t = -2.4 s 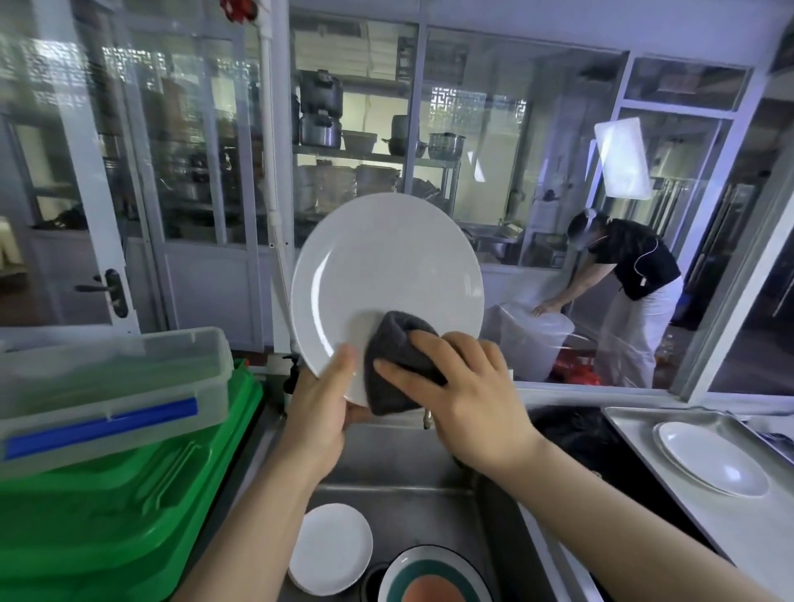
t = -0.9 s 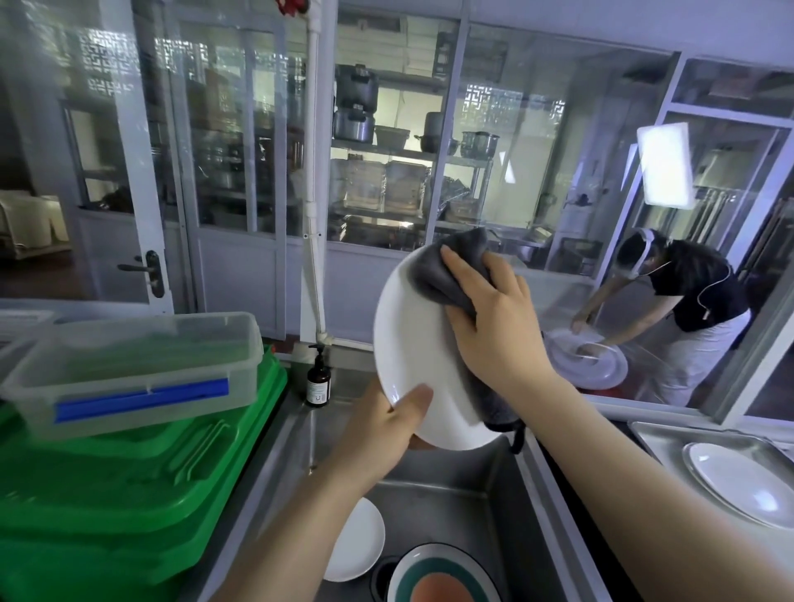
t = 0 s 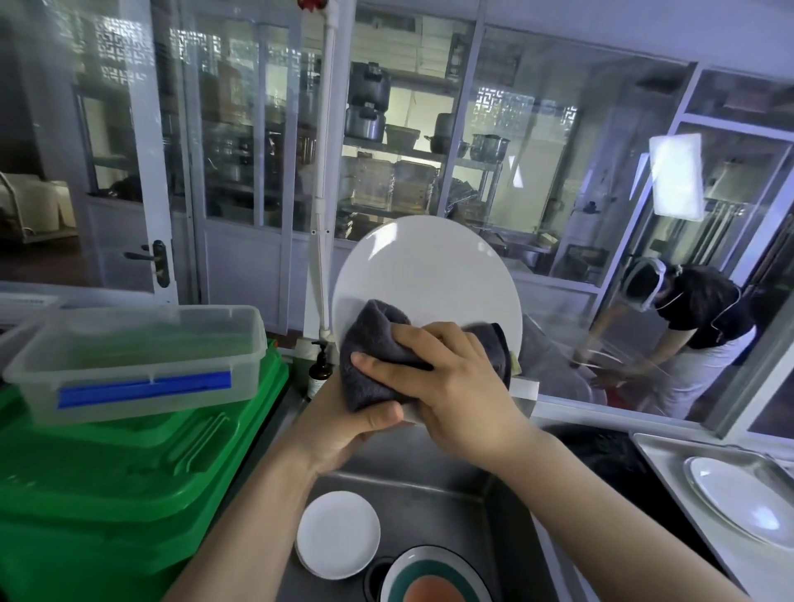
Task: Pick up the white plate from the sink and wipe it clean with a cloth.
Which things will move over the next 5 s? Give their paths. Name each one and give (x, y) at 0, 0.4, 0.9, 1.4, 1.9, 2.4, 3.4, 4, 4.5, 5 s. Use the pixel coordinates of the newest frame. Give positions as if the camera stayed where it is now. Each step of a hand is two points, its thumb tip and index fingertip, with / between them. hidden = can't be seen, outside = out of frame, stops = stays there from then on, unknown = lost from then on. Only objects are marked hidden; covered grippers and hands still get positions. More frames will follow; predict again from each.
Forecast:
white plate: (426, 317) (424, 314) (385, 304) (429, 316) (472, 351) (437, 362) (388, 313) (403, 349) (412, 376) (426, 391)
dark gray cloth: (382, 350) (386, 349) (429, 368) (511, 302) (470, 422) (500, 448) (401, 390) (456, 341) (474, 338) (474, 340)
left hand: (414, 409)/(414, 348) (359, 356)/(413, 328) (369, 354)/(381, 329) (396, 372)/(408, 345) (384, 412)/(423, 358) (337, 349)/(376, 354) (376, 357)/(380, 330) (389, 391)/(393, 359) (400, 413)/(402, 378) (417, 426)/(422, 400)
right hand: (392, 390)/(358, 353) (400, 379)/(359, 352) (460, 387)/(411, 369) (521, 335)/(509, 276) (536, 290)/(480, 307) (509, 345)/(482, 341) (399, 426)/(391, 365) (452, 377)/(452, 334) (479, 371)/(464, 327) (473, 346)/(465, 305)

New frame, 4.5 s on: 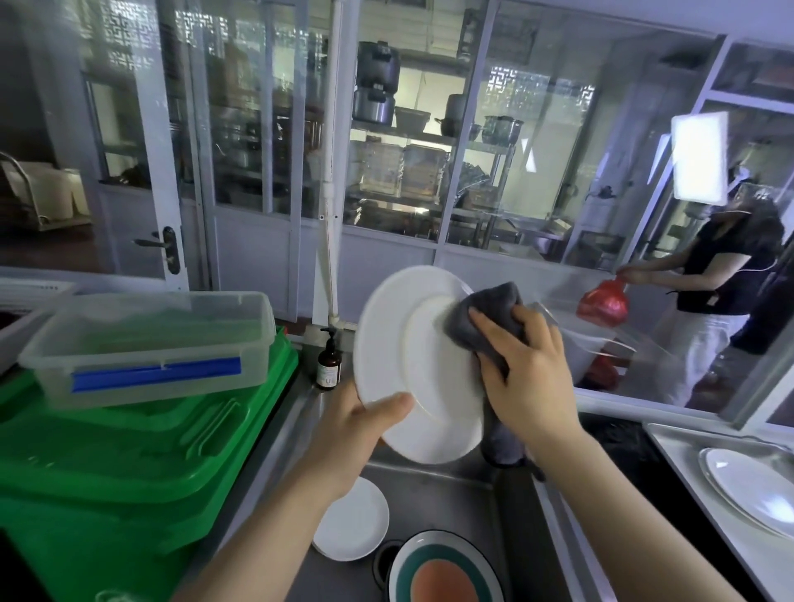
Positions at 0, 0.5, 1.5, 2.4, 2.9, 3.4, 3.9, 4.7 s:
white plate: (422, 364) (437, 379) (405, 380) (358, 326) (353, 321) (411, 339) (409, 360) (395, 302)
dark gray cloth: (486, 325) (487, 327) (430, 297) (433, 356) (460, 412) (488, 449) (511, 449) (453, 350)
left hand: (410, 401)/(412, 366) (427, 414)/(433, 388) (418, 401)/(426, 383) (344, 367)/(345, 330) (323, 355)/(319, 312) (329, 380)/(369, 358) (339, 335)/(366, 327) (371, 324)/(386, 315)
right hand: (491, 359)/(477, 314) (485, 333)/(478, 290) (436, 329)/(424, 274) (429, 367)/(424, 322) (489, 359)/(480, 346) (492, 343)/(473, 333) (502, 338)/(474, 346) (457, 387)/(445, 332)

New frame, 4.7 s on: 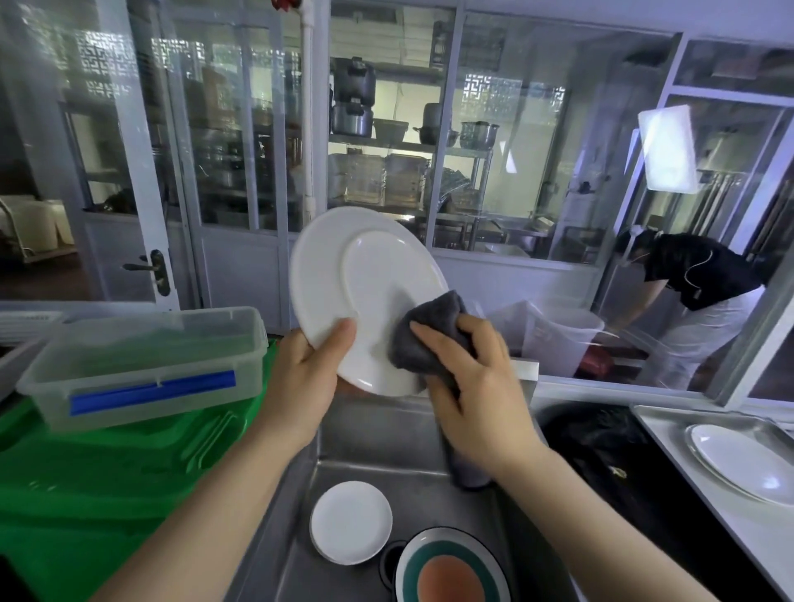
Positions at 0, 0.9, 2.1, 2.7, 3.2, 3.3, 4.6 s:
white plate: (371, 300) (404, 355) (568, 405) (562, 437) (520, 399) (510, 389) (376, 391)
dark gray cloth: (429, 341) (492, 384) (631, 515) (637, 557) (630, 513) (629, 501) (396, 446)
left hand: (349, 321)/(364, 313) (392, 374)/(396, 360) (512, 477)/(548, 425) (475, 442)/(491, 434) (478, 434)/(492, 400) (472, 427)/(487, 390) (352, 424)/(360, 387)
right hand: (435, 375)/(420, 326) (486, 408)/(467, 361) (656, 393)/(571, 386) (632, 467)/(598, 440) (616, 462)/(603, 452) (616, 467)/(615, 446) (414, 459)/(378, 436)

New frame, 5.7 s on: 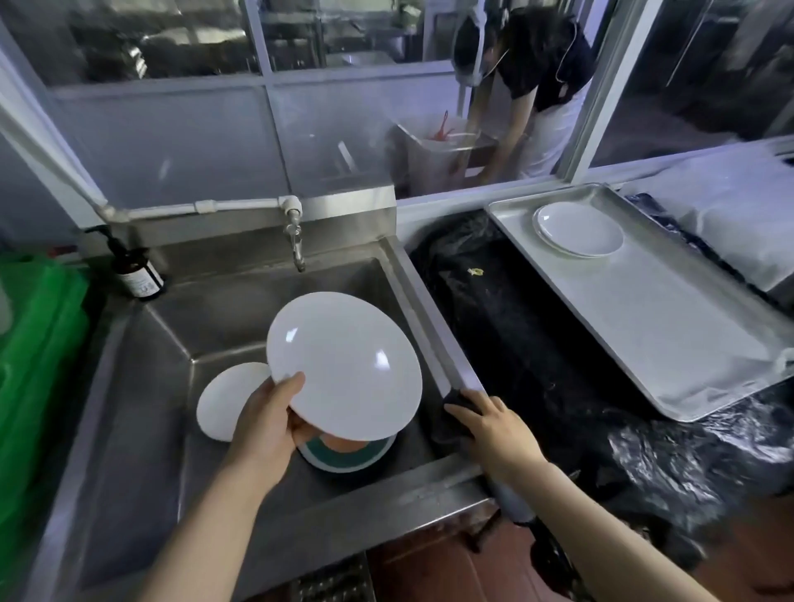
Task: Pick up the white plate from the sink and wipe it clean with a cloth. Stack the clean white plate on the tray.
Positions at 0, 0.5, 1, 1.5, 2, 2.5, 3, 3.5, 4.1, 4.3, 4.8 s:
white plate: (344, 365) (348, 374) (429, 330) (592, 260) (597, 229) (587, 227) (580, 225) stops
left hand: (301, 371)/(308, 359) (294, 377)/(302, 368) (333, 320)/(364, 324) (492, 235)/(506, 238) (508, 229)/(517, 233) (495, 235)/(501, 235) (495, 245)/(501, 244) (433, 266)/(446, 264) (155, 424)/(173, 409) (90, 472)/(107, 451) (118, 521)/(123, 497)
right hand: (467, 435)/(444, 400) (420, 389)/(408, 388) (479, 364)/(471, 353) (620, 293)/(617, 285) (616, 248)/(614, 243) (616, 244)/(613, 246) (608, 253)/(601, 266) (552, 268)/(543, 272) (334, 386)/(327, 385) (296, 400)/(294, 408) (261, 429)/(263, 439)

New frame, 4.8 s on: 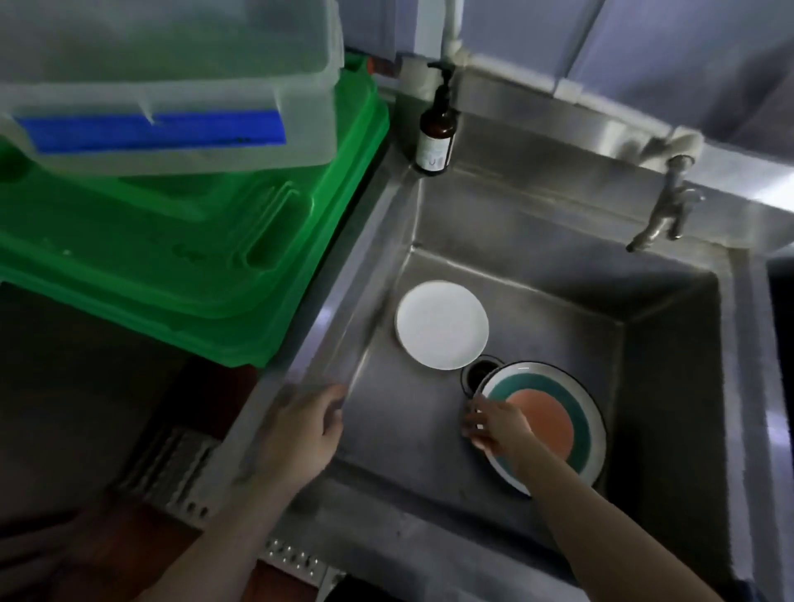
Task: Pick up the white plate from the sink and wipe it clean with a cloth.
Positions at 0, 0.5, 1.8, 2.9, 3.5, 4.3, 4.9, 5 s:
white plate: (442, 324) (442, 324) (446, 324) outside hidden hidden outside outside
left hand: (335, 415)/(345, 394) (348, 427)/(356, 400) (355, 427)/(357, 397) unknown
right hand: (471, 398)/(469, 410) (448, 356)/(448, 374) (462, 359)/(462, 356) unknown

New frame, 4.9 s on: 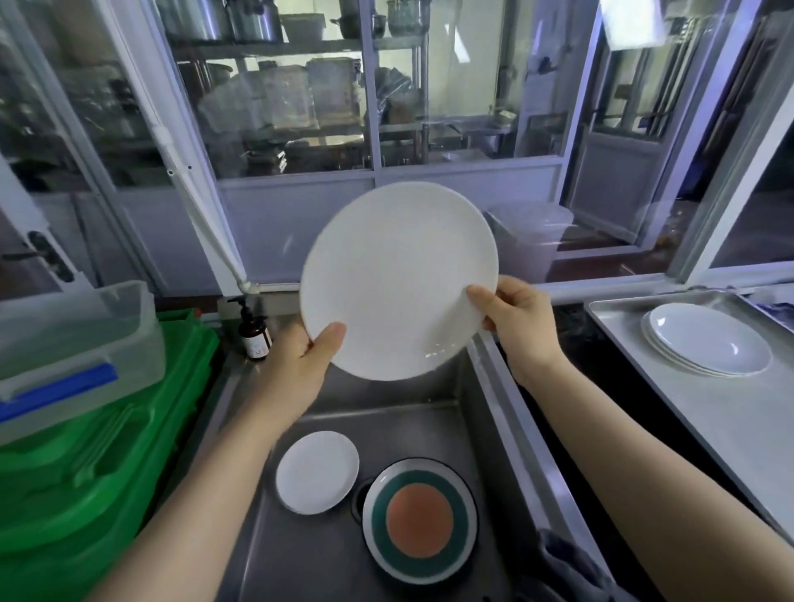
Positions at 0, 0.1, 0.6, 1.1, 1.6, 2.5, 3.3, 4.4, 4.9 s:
dark gray cloth: (571, 572) (571, 572) (571, 572) (578, 599) (555, 550) (305, 200) (174, 28) outside (190, 132)
white plate: (399, 281) (395, 310) (440, 405) (437, 426) (407, 408) (243, 244) (144, 153) (144, 194) (157, 205)
left hand: (344, 323)/(358, 313) (347, 353)/(355, 332) (393, 433)/(405, 412) (397, 457)/(410, 434) (372, 446)/(384, 421) (233, 334)/(238, 292) (129, 230)/(152, 198) (66, 228)/(159, 213) (170, 288)/(170, 239)
right hand: (473, 288)/(473, 305) (467, 305)/(468, 320) (533, 389)/(512, 403) outside/(539, 545) (559, 557)/(549, 495) (376, 229)/(325, 206) (293, 107)/(229, 59) (149, 267)/(111, 227) (266, 184)/(226, 125)

